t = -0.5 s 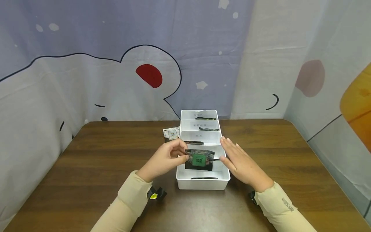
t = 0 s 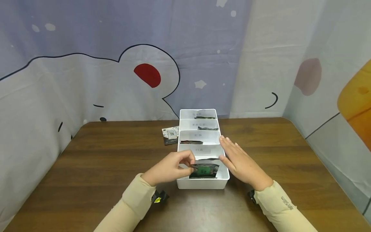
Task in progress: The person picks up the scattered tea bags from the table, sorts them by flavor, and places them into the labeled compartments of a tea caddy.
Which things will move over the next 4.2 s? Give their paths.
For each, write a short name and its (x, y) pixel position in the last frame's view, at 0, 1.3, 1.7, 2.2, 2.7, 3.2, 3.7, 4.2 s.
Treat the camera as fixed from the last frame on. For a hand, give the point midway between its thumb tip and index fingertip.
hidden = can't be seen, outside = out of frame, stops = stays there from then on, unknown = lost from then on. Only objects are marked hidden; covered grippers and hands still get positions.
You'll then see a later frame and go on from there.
left hand: (190, 168) (181, 147) (167, 135) (159, 132) (158, 131) (161, 130) (162, 129) (165, 130)

